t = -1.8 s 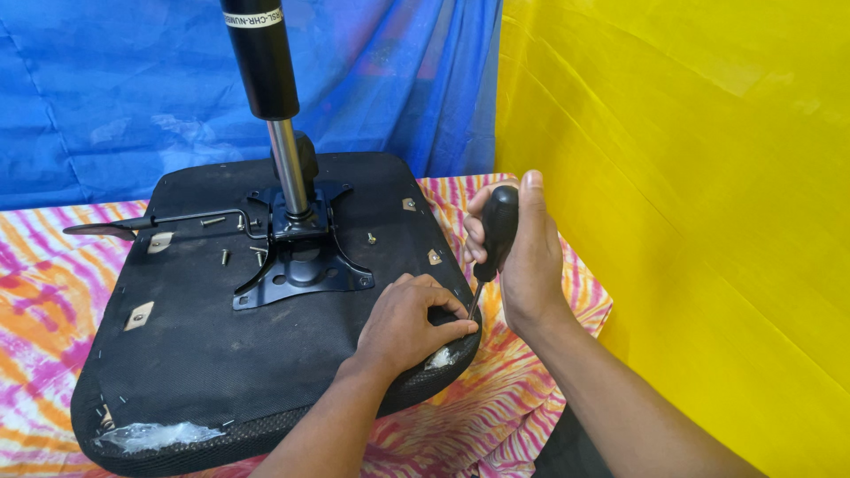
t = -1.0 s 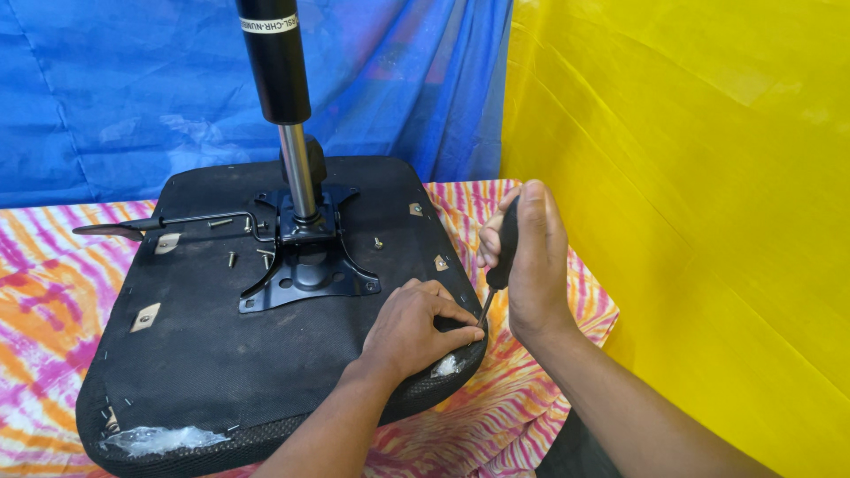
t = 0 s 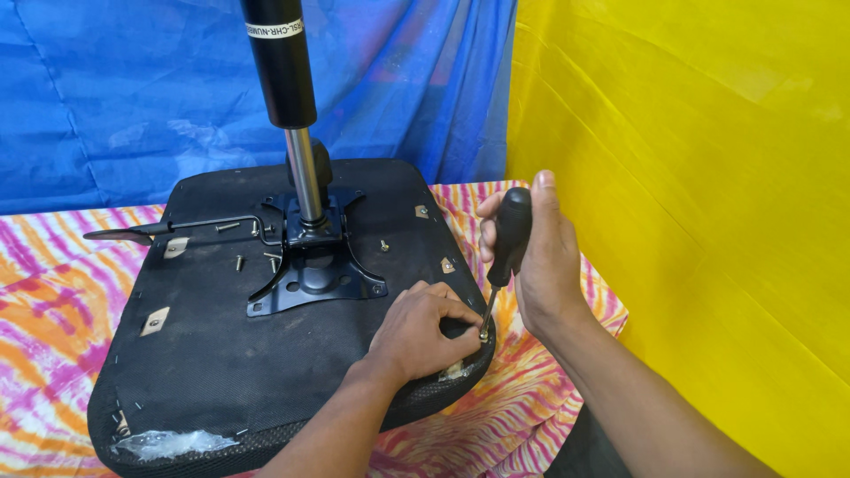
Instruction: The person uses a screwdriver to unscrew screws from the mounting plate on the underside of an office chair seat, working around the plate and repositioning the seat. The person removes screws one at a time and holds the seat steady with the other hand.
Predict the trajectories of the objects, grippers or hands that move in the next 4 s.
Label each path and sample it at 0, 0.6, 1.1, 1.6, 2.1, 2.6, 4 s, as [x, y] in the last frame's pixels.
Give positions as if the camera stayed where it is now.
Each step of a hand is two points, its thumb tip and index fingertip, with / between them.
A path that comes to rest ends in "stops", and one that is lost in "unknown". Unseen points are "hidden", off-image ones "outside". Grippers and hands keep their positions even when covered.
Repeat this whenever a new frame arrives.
black-handled screwdriver: [507, 246] [524, 250] [517, 251] [523, 248] [527, 250] [522, 252] [535, 248]
left hand: [474, 335]/[476, 324] [461, 320]/[472, 327] [454, 316]/[472, 324] [454, 322]/[472, 325] [456, 325]/[478, 326] [475, 335]/[481, 325] [473, 325]/[476, 325]
right hand: [551, 175]/[489, 214] [575, 178]/[516, 225] [572, 186]/[502, 225] [580, 186]/[513, 218] [574, 189]/[519, 228] [558, 191]/[509, 227] [602, 194]/[529, 219]

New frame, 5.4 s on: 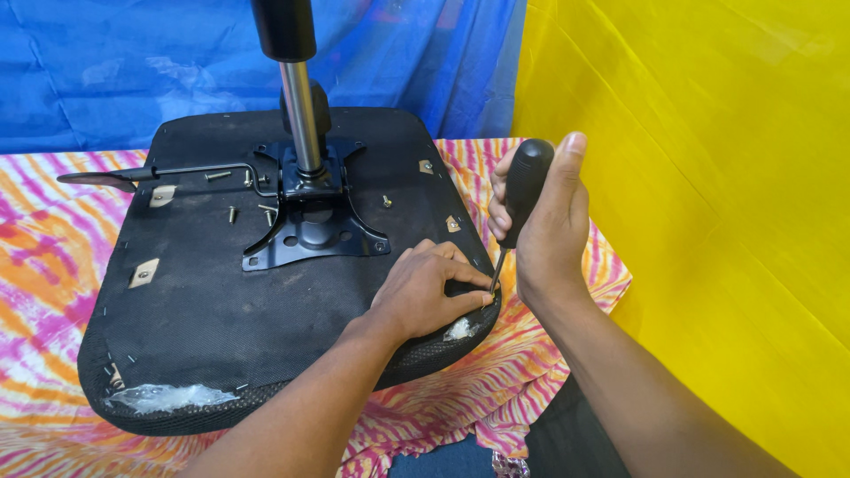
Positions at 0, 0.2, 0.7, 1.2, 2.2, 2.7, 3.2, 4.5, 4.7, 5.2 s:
black-handled screwdriver: [519, 203] [521, 205] [526, 198] [522, 202] [530, 208] [542, 206] [542, 212] [553, 207] stops
left hand: [486, 303]/[489, 285] [487, 304]/[489, 288] [488, 299]/[480, 289] [484, 298]/[485, 288] [483, 303]/[475, 294] [468, 299]/[487, 286] [482, 305]/[484, 293] [466, 294]/[480, 293] stops
right hand: [585, 137]/[507, 176] [582, 145]/[513, 178] [589, 134]/[515, 166] [586, 132]/[509, 174] [573, 145]/[540, 164] [594, 137]/[546, 164] [592, 144]/[548, 164] [632, 148]/[548, 180] [619, 143]/[550, 180] [634, 151]/[544, 174]

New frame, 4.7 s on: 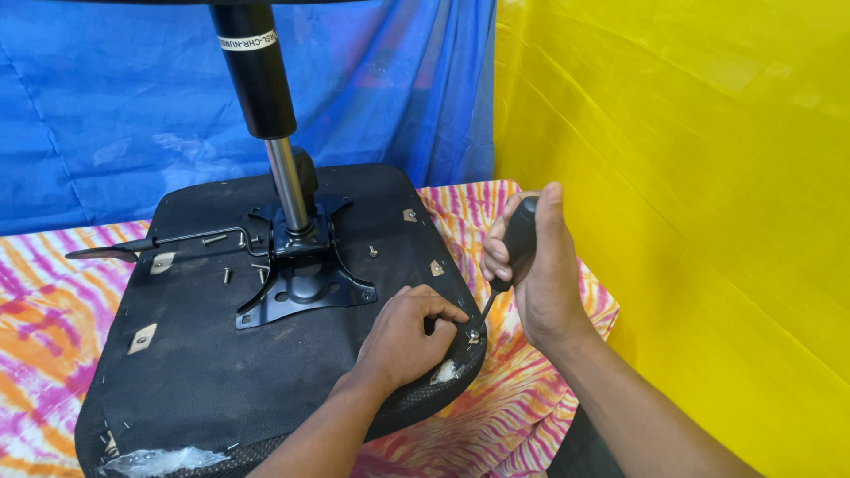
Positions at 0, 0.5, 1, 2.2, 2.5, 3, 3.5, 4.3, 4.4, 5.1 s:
left hand: [447, 323]/[461, 322] [447, 326]/[463, 331] [460, 342]/[469, 329] [453, 337]/[466, 330] [465, 341]/[463, 327] [463, 342]/[465, 326] [467, 340]/[465, 328] [454, 338]/[466, 329] stops
right hand: [564, 186]/[510, 221] [578, 192]/[505, 216] [571, 188]/[502, 215] [577, 204]/[534, 227] [565, 210]/[540, 224] [532, 205]/[508, 219] [538, 193]/[500, 215] [576, 181]/[506, 205] [576, 180]/[519, 204] [550, 185]/[514, 210]

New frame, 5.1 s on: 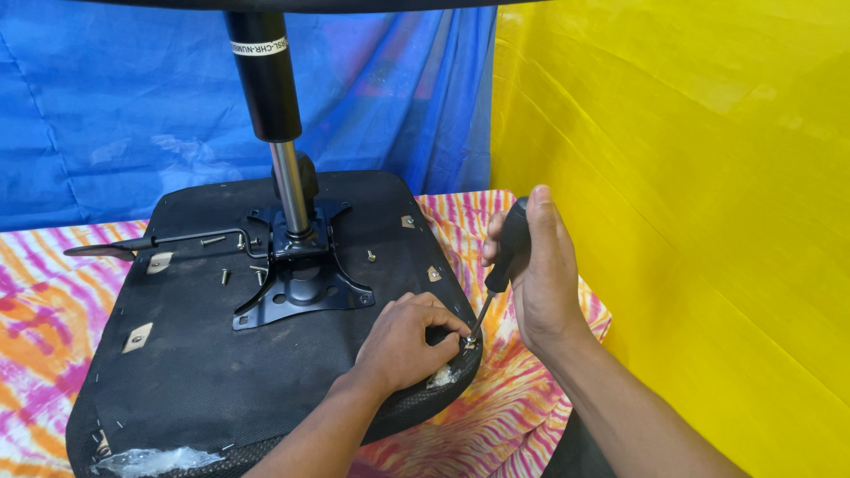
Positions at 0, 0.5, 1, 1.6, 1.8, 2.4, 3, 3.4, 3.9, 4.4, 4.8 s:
right hand: [550, 193]/[514, 217] [551, 195]/[489, 228] [549, 199]/[497, 223] [540, 195]/[506, 221] [559, 199]/[494, 220] [558, 190]/[489, 213] [563, 187]/[498, 214] [566, 190]/[493, 211] [561, 191]/[492, 220] [567, 191]/[498, 217] [559, 188]/[498, 221]

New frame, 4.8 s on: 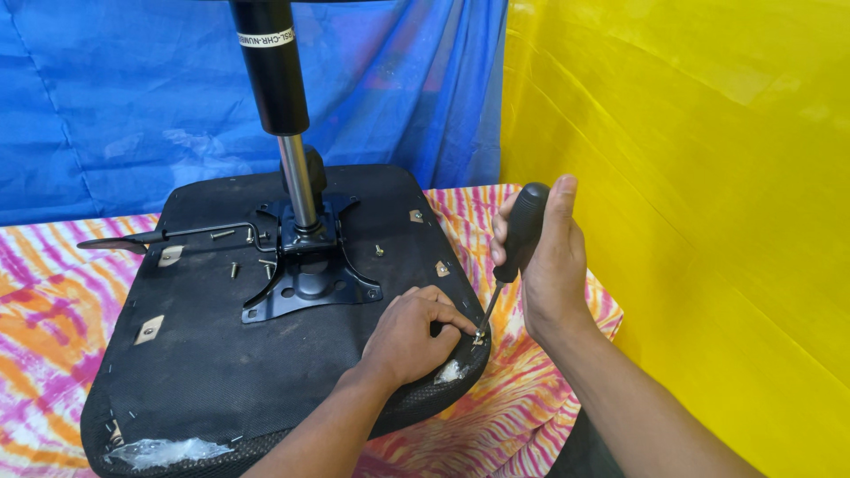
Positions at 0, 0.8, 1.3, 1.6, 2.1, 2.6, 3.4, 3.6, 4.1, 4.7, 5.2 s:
black-handled screwdriver: [519, 239] [525, 246] [530, 248] [525, 241] [531, 245] [528, 247] [523, 248] [521, 246] [539, 248] [523, 249] [519, 247]
left hand: [453, 331]/[472, 332] [469, 342]/[474, 333] [470, 342]/[471, 332] [472, 343]/[471, 332] [474, 343]/[473, 332] stops
right hand: [575, 182]/[511, 215] [568, 191]/[521, 223] [578, 192]/[532, 224] [583, 187]/[509, 209] [583, 193]/[529, 223] [577, 194]/[523, 224] [565, 202]/[524, 223] [576, 196]/[497, 217] [609, 196]/[523, 219] [572, 190]/[517, 228] [560, 193]/[520, 222]

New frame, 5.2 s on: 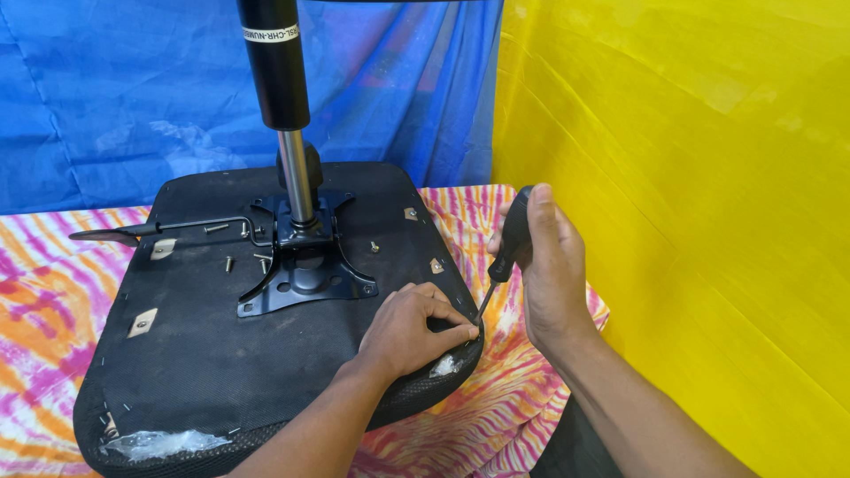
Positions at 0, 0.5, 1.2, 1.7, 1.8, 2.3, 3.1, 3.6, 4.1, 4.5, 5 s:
black-handled screwdriver: [511, 242] [509, 239] [521, 245] [530, 245] [527, 245] [509, 246] [525, 241] [524, 243] [522, 244] [519, 239] [507, 239]
right hand: [552, 189]/[512, 217] [560, 189]/[499, 213] [587, 195]/[509, 209] [594, 195]/[531, 213] [574, 189]/[528, 220] [549, 191]/[508, 219] [591, 194]/[515, 220] [597, 190]/[513, 220] [591, 192]/[507, 221] [582, 188]/[506, 223] [562, 185]/[488, 220]

